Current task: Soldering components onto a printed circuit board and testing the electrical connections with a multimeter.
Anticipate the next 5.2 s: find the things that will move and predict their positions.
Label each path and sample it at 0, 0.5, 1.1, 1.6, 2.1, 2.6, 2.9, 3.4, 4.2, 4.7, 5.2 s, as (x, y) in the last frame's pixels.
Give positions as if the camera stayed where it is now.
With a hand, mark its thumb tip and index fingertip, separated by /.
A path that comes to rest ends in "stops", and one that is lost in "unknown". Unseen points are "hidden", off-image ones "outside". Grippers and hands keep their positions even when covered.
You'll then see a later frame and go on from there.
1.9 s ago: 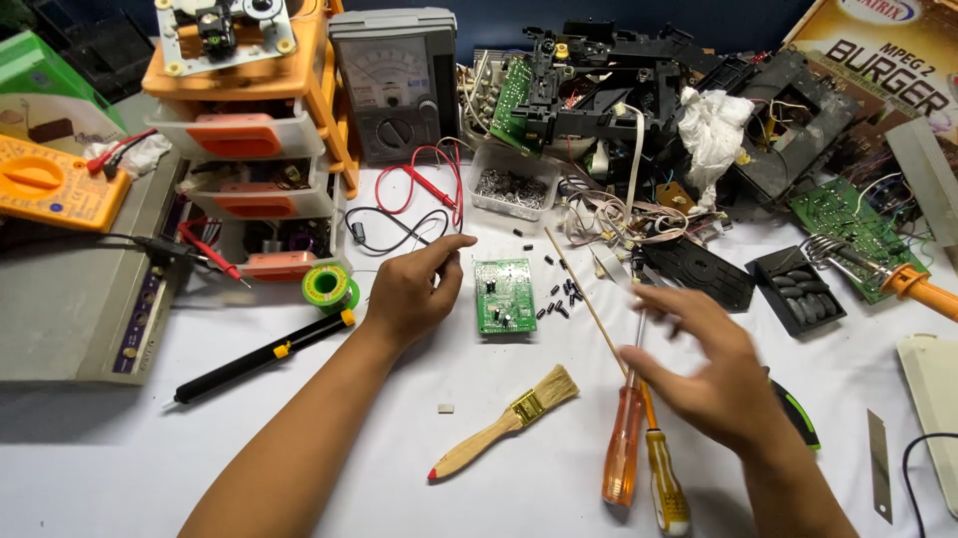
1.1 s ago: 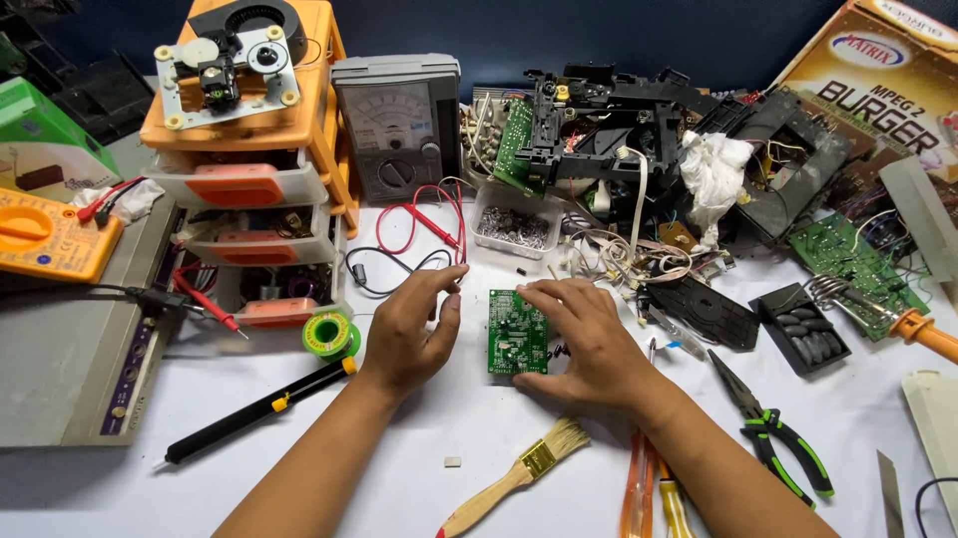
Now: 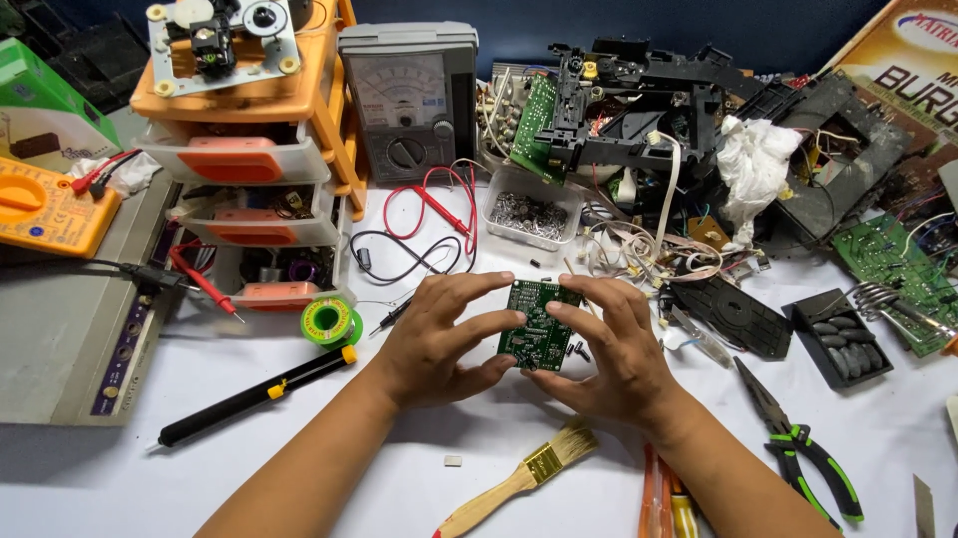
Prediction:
small green circuit board: (537, 324) (537, 327) (538, 332) (545, 322) (546, 322) (545, 327) (548, 327) (551, 323) (534, 292) (527, 289) (536, 294)
left hand: (512, 357)/(524, 314) (513, 356)/(523, 319) (499, 355)/(508, 295) (461, 297)/(459, 258) (440, 285)/(456, 269) (456, 303)/(481, 289) (471, 298)/(484, 275) (507, 345)/(524, 297) (496, 316)/(528, 310) (488, 317)/(524, 320) (506, 320)/(527, 316)
right hand: (533, 366)/(545, 302) (530, 371)/(547, 305) (525, 385)/(558, 300) (533, 361)/(559, 305) (535, 360)/(560, 305) (531, 369)/(561, 305) (530, 370)/(555, 306) (533, 366)/(552, 308) (579, 328)/(574, 292) (581, 329)/(573, 295) (570, 344)/(574, 291)

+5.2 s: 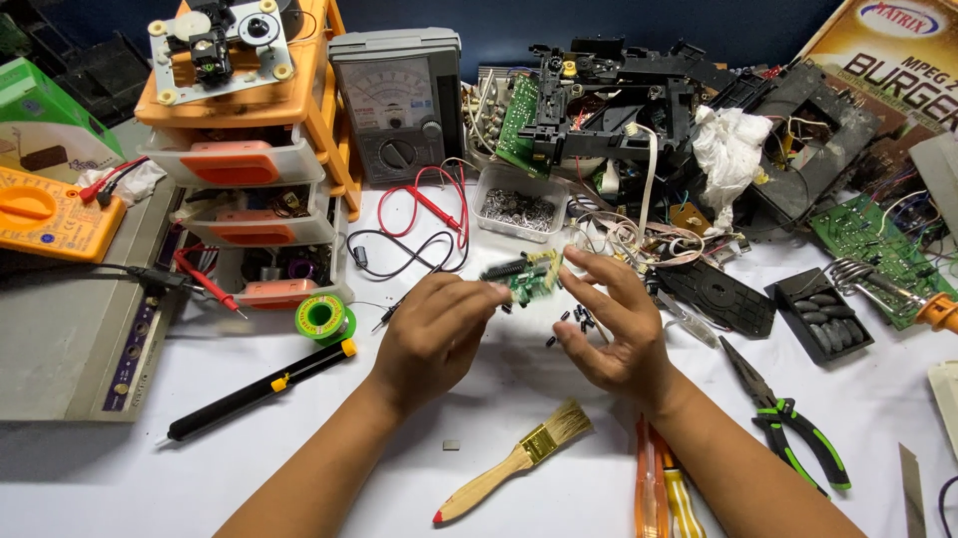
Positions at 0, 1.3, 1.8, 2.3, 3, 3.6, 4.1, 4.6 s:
small green circuit board: (522, 278) (522, 294) (531, 290) (527, 293) (520, 287) (506, 288) (507, 293) (504, 303)
left hand: (495, 304)/(514, 298) (497, 316)/(494, 280) (508, 328)/(504, 283) (494, 315)/(495, 282) (480, 299)/(483, 283) (458, 292)/(479, 299) (462, 300)/(476, 306) (475, 309)/(484, 318)
right hand: (557, 324)/(559, 274) (519, 347)/(539, 252) (527, 332)/(552, 251) (527, 334)/(545, 266) (546, 331)/(536, 301) (553, 334)/(531, 319) (553, 334)/(531, 331) (548, 333)/(533, 335)

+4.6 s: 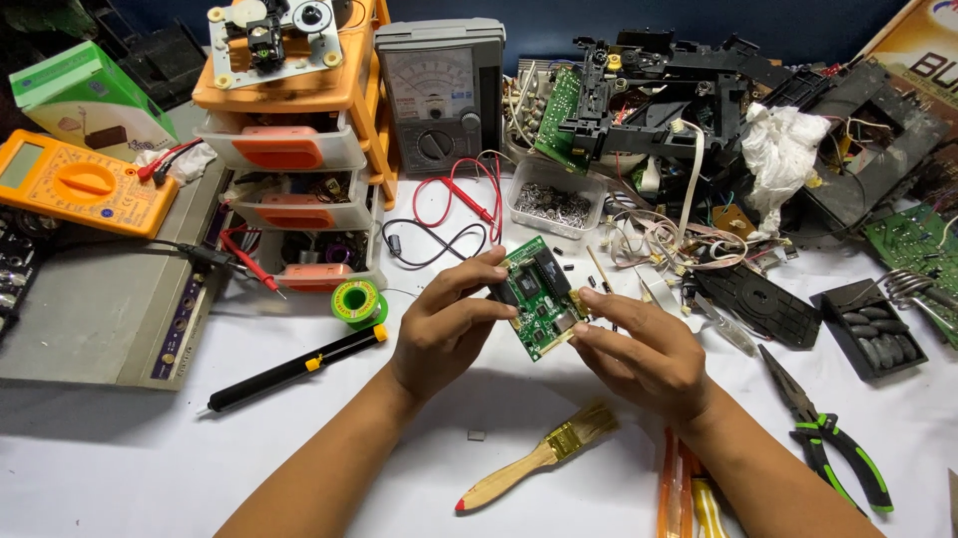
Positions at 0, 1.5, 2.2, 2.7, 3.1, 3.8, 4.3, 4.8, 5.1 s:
small green circuit board: (537, 297) (550, 304) (547, 296) (550, 294) (555, 295) (563, 314) (568, 330) (569, 334) (563, 302)
left hand: (508, 302)/(517, 312) (509, 304)/(545, 319) (511, 300)/(523, 324) (513, 302)/(529, 324) (514, 303)/(536, 316) (521, 327)/(551, 320) (540, 364)/(556, 326) (545, 363)/(558, 327) (527, 329)/(548, 309)
right hand: (581, 330)/(567, 331) (599, 327)/(585, 323) (591, 328)/(570, 332) (594, 324)/(575, 328) (598, 325)/(581, 324) (605, 317)/(591, 314) (604, 301)/(599, 297) (607, 302)/(601, 296) (600, 294)/(590, 289)

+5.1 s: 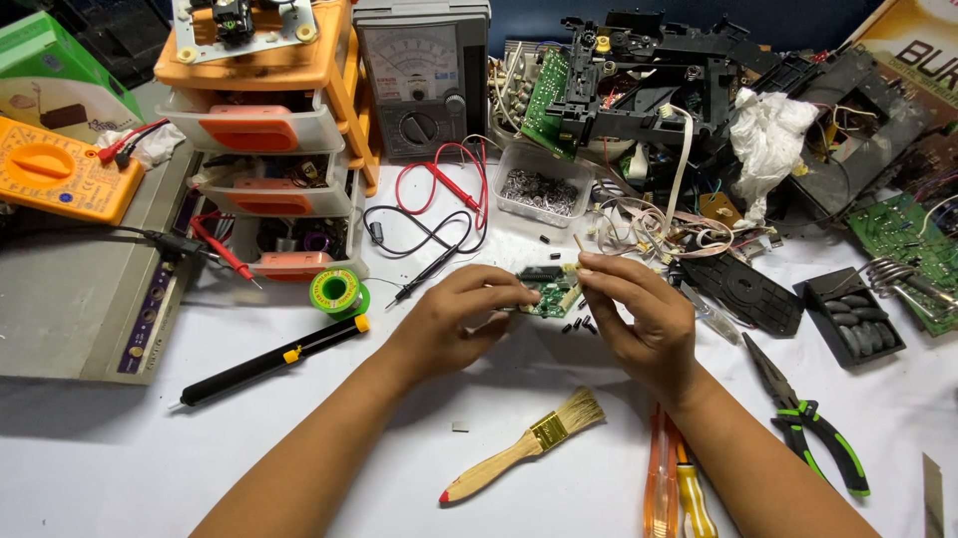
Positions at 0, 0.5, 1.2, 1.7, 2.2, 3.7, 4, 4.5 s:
small green circuit board: (548, 290) (544, 283) (540, 294) (533, 298) (526, 301) (526, 268) (516, 279) (511, 297)
left hand: (512, 317)/(533, 297) (503, 298)/(535, 299) (511, 307)/(525, 275) (498, 293)/(511, 260) (492, 285)/(508, 266) (530, 319)/(502, 237) (503, 325)/(506, 251) (482, 333)/(510, 268)
right hand: (586, 281)/(575, 276) (590, 289)/(584, 285) (587, 287)/(581, 279) (580, 297)/(572, 280) (576, 310)/(571, 284) (551, 308)/(557, 281) (541, 317)/(537, 312) (542, 330)/(526, 331)

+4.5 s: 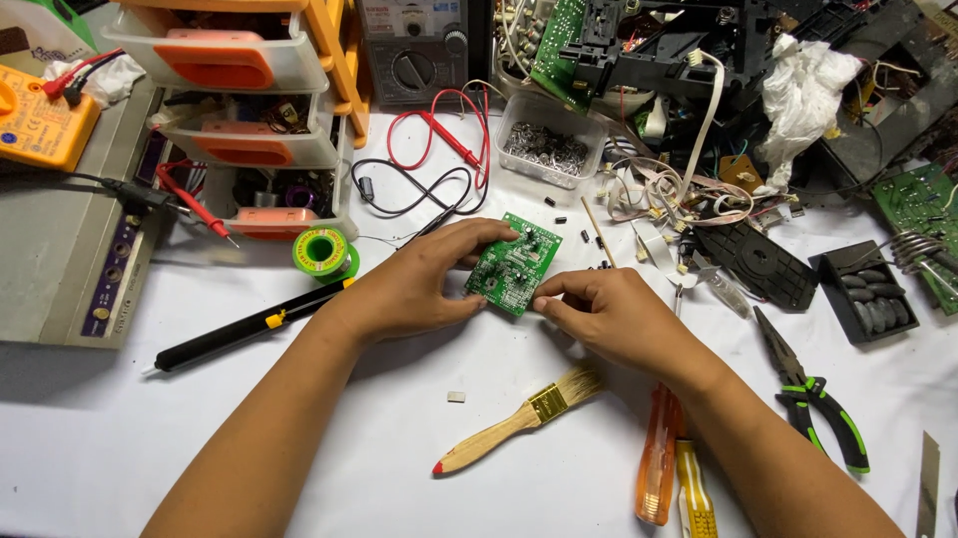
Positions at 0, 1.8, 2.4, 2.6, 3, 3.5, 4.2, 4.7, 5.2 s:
small green circuit board: (513, 265) (503, 233) stops
orange soldering iron: (953, 269) (953, 269) (953, 269) (953, 269) (953, 269) outside (834, 233) (622, 299) (610, 294)
left hand: (482, 302)/(515, 233) (710, 448)/(802, 344) (433, 226)/(421, 184) (427, 216)/(413, 233) (423, 219)/(423, 231) (445, 229)/(439, 233) (465, 266)/(456, 262) (469, 262)/(467, 258) (471, 261)/(472, 257)
right hand: (545, 300)/(528, 301) (496, 291)/(523, 176) (819, 323)/(806, 317) outside outside outside (815, 256)/(865, 244) (640, 311)/(663, 302) (622, 301)/(638, 292)

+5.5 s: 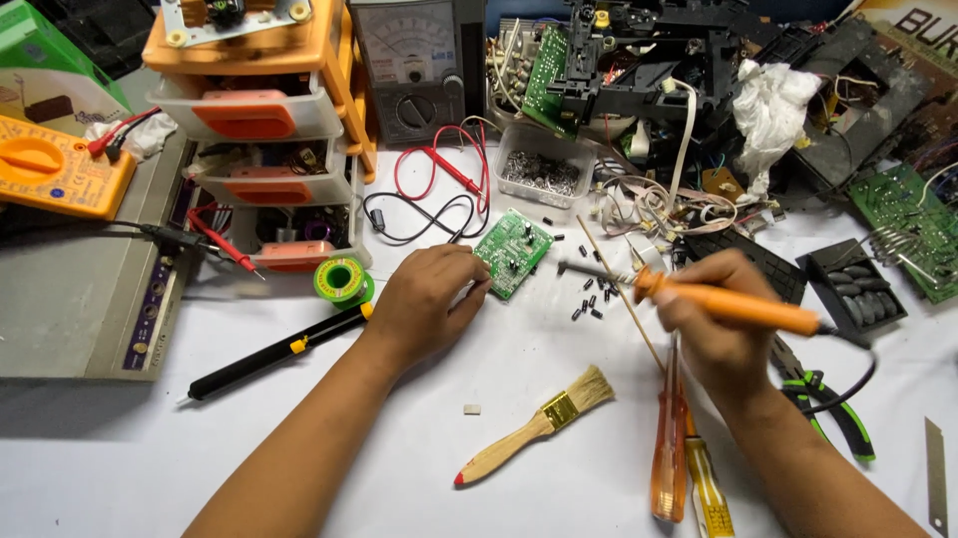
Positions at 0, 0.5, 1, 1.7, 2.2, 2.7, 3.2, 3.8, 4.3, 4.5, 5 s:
orange soldering iron: (647, 285) (892, 280) outside (917, 258) (948, 205) (948, 218) (939, 183) (907, 105) (660, 284) (628, 298) (611, 299)
translucent red-handled screwdriver: (671, 395) (671, 395) (682, 397) (595, 460) (545, 428) stops
wooden paintbrush: (537, 426) (537, 426) (537, 426) (537, 426) (508, 424) (471, 444) (460, 426) stops
yellow-handled screwdriver: (695, 441) (695, 441) (695, 441) (695, 441) (695, 441) (695, 441) (695, 441) (620, 438) stops
left hand: (484, 284)/(483, 280) (526, 323)/(535, 302) (689, 449)/(687, 459) (603, 500)/(603, 520) (503, 437)/(548, 421) (476, 474)/(508, 429) (678, 493)/(713, 492) (612, 466)/(616, 479) (484, 303)/(483, 279) (482, 287)/(476, 283) (485, 277)/(486, 272)
right hand: (656, 292)/(670, 286) (873, 271)/(906, 261) (936, 290)/(955, 265) (917, 272)/(930, 245) outside/(921, 243) (939, 245)/(908, 250) (939, 203)/(901, 217) (917, 127)/(869, 136) (683, 298)/(706, 287) (651, 314)/(669, 308) (633, 318)/(652, 315)

